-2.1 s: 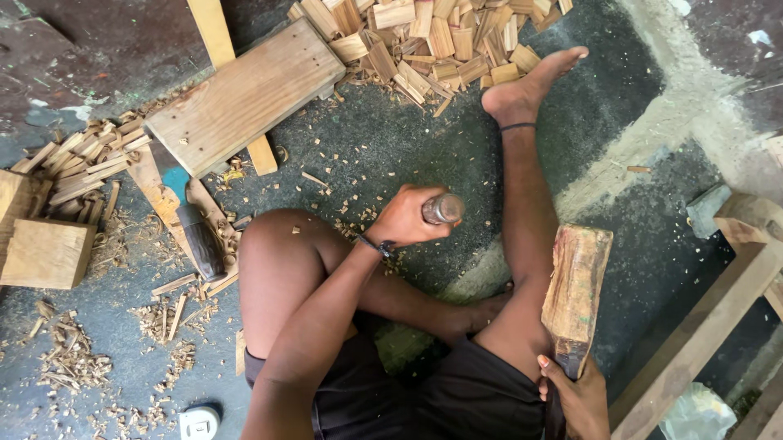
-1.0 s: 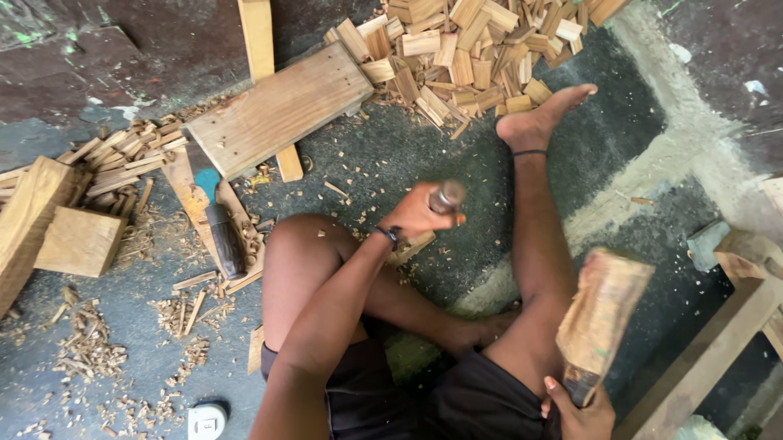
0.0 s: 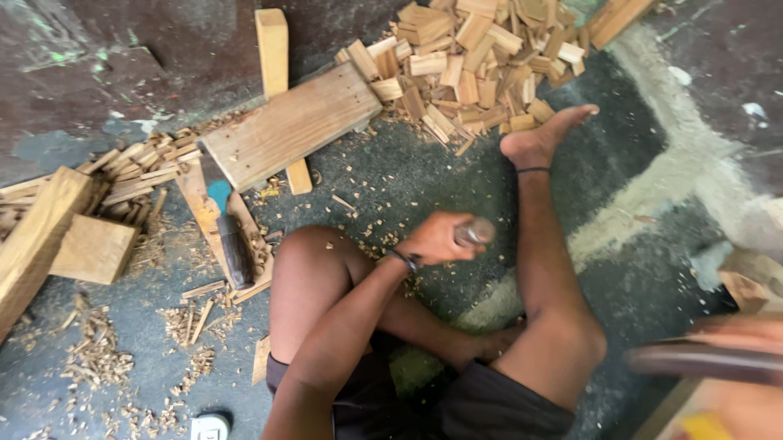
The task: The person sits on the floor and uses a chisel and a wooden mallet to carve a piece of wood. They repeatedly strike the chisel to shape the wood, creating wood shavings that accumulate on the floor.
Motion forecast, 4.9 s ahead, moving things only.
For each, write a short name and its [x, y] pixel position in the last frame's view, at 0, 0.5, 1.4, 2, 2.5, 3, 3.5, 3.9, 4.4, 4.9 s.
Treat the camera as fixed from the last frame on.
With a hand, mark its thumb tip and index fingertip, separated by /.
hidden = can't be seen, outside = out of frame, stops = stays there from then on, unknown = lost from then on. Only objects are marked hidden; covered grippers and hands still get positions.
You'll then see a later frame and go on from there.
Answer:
wooden-handled chisel: [473, 232] [487, 263] [478, 233] [448, 235] [432, 212] [454, 227] [458, 207] [471, 226] [469, 236] [474, 234]
wooden mallet: [728, 363] [591, 335] [593, 247] [541, 297] [610, 332] [602, 322] [601, 321] [607, 324] [764, 405] [769, 406]
left hand: [478, 252]/[474, 235] [482, 267]/[487, 244] [475, 256]/[475, 236] [461, 250]/[462, 233] [455, 221]/[441, 212] [468, 243]/[462, 226] [471, 227]/[468, 205] [478, 246]/[475, 228] [474, 255]/[473, 238] [476, 257]/[474, 238]
right hand: [576, 129]/[579, 129] [542, 358]/[578, 340] [542, 185]/[566, 170] [534, 367]/[549, 361] [568, 382]/[572, 382] [568, 376]/[572, 375] [566, 374]/[572, 372] [565, 375]/[573, 375] [612, 179]/[603, 162] [584, 110]/[574, 109]

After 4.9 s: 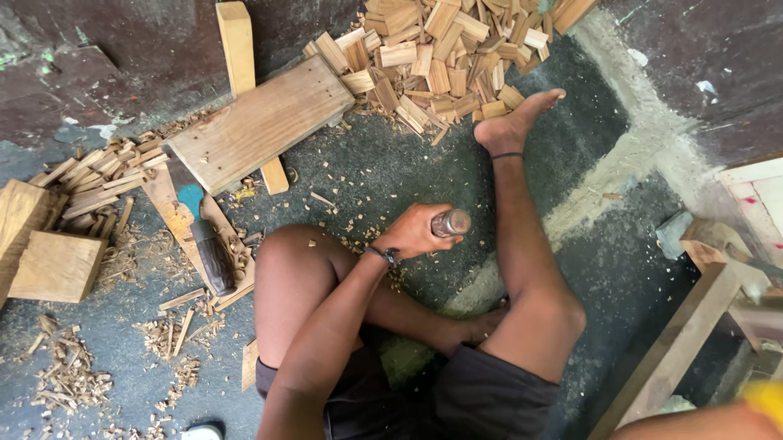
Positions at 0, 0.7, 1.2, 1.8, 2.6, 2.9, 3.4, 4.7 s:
wooden-handled chisel: [450, 222] [451, 218] [452, 216] [450, 222] [440, 219] [438, 231] [399, 343] [424, 214]
wooden mallet: [735, 357] [742, 358] [699, 320] [653, 279] [482, 220] [502, 280] [587, 308] [598, 311]
left hand: [454, 244]/[451, 226] [458, 240]/[454, 224] [460, 235]/[454, 219] [455, 239]/[451, 222] [454, 236]/[453, 216] [449, 254]/[453, 229] [401, 353]/[413, 328] [445, 229]/[428, 213]
right hand: [545, 90]/[536, 91] [563, 187]/[582, 181] [556, 87]/[540, 85] [523, 273]/[563, 263] [499, 254]/[542, 228] [514, 348]/[546, 337] [551, 375]/[559, 368] [565, 377]/[567, 374]

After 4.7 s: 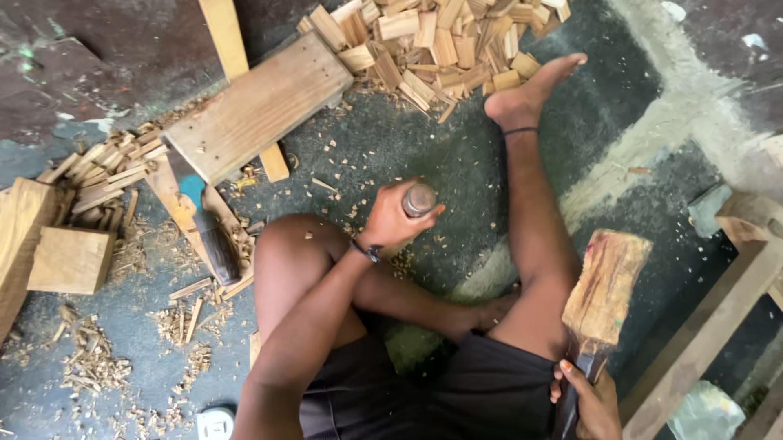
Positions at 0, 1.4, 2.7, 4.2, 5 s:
wooden-handled chisel: [418, 200] [451, 208] [447, 219] [452, 213] [401, 179]
wooden mallet: [603, 302] [645, 322] [547, 247] [746, 351] [534, 291]
left hand: [440, 216]/[422, 199] [464, 221]/[454, 200] [451, 240]/[446, 223] [458, 230]/[454, 209] [422, 191]/[408, 174]
right hand: [565, 368]/[567, 365] [584, 149]/[566, 132] [514, 325]/[546, 309] [573, 251]/[596, 244] [533, 371]/[541, 359]

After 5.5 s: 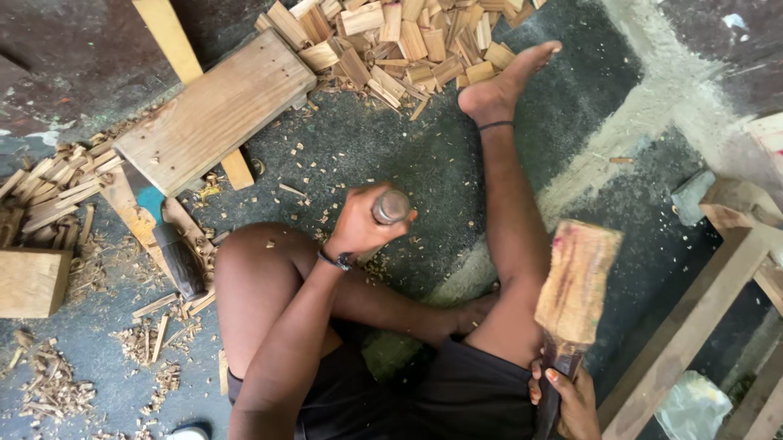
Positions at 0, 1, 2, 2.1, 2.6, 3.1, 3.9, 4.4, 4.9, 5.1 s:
wooden-handled chisel: [390, 207] [433, 219] [431, 221] [432, 216] [434, 218] [418, 221] [407, 221] [417, 221] [423, 221] [406, 216]
wooden mallet: [575, 297] [567, 292] [680, 318] [762, 382] [601, 297] [459, 221] [730, 296] [524, 252] [701, 330] [449, 206]
left hand: [411, 215]/[396, 205] [436, 235]/[435, 215] [440, 244]/[441, 228] [438, 241]/[437, 225] [439, 242]/[439, 224] [431, 246]/[424, 231] [420, 242]/[415, 228] [424, 242]/[420, 220] [430, 243]/[422, 223] [418, 245]/[429, 226]
right hand: [551, 370]/[547, 353] [547, 365]/[545, 349] [551, 106]/[541, 97] [566, 60]/[551, 55] [556, 60]/[545, 62] [475, 310]/[504, 293] [541, 292]/[570, 286] [495, 330]/[541, 320] [491, 256]/[522, 235] [481, 289]/[513, 263]

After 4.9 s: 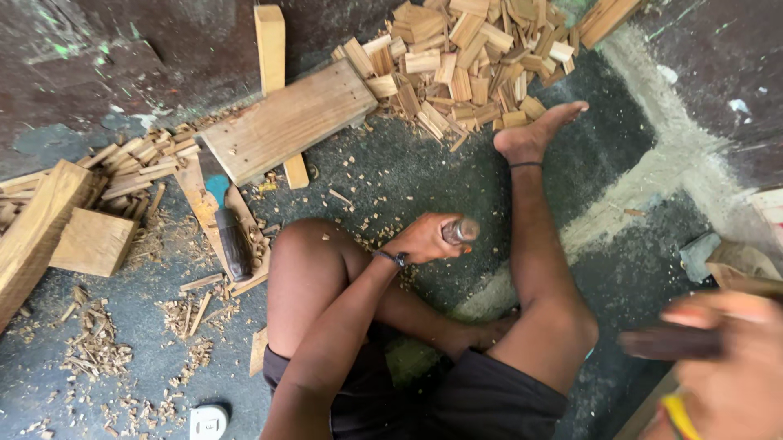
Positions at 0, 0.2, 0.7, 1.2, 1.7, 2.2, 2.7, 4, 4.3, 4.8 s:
wooden-handled chisel: [460, 231] [446, 225] [419, 268] [472, 207] [468, 209] [480, 222] [466, 227] [441, 249] [426, 271] [434, 254]
wooden mallet: [722, 336] [490, 217] [561, 330] [582, 323] [661, 319] [586, 291] [525, 269] [625, 307] outside [601, 353]
left hand: [465, 252]/[458, 233] [455, 252]/[466, 236] [434, 289]/[435, 276] [482, 227]/[464, 222] [475, 227]/[465, 217] [484, 240]/[474, 227] [478, 236]/[468, 222] [445, 272]/[446, 255] [432, 293]/[436, 274] [439, 275]/[437, 259]
right hand: [529, 261]/[557, 247] [514, 294]/[545, 273] [555, 393]/[568, 386] [552, 138]/[574, 144] [530, 104]/[578, 107] [569, 113]/[586, 112] [541, 333]/[555, 321] [572, 374]/[581, 374] [564, 159]/[579, 160] [544, 105]/[616, 99]

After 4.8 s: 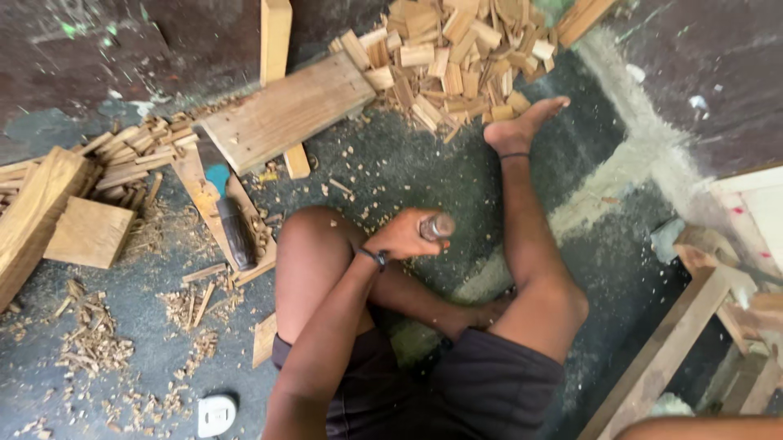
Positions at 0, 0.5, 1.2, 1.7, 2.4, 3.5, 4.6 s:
wooden-handled chisel: [437, 227] [403, 194] [404, 209] [387, 205] [429, 224] [430, 204] [443, 251]
wooden mallet: [590, 306] [511, 254] [562, 307] [555, 313] [558, 299] hidden [628, 265]
left hand: [442, 247]/[439, 233] [416, 216]/[414, 204] [419, 225]/[410, 216] [416, 199]/[404, 203] [443, 237]/[431, 227] [447, 221]/[436, 213] [449, 263]/[448, 243]
right hand: [534, 84]/[596, 79] [503, 329]/[516, 321] [533, 382]/[536, 373] [531, 375]/[539, 367] [529, 364]/[533, 360] [573, 110]/[563, 100] [546, 337]/[560, 336]

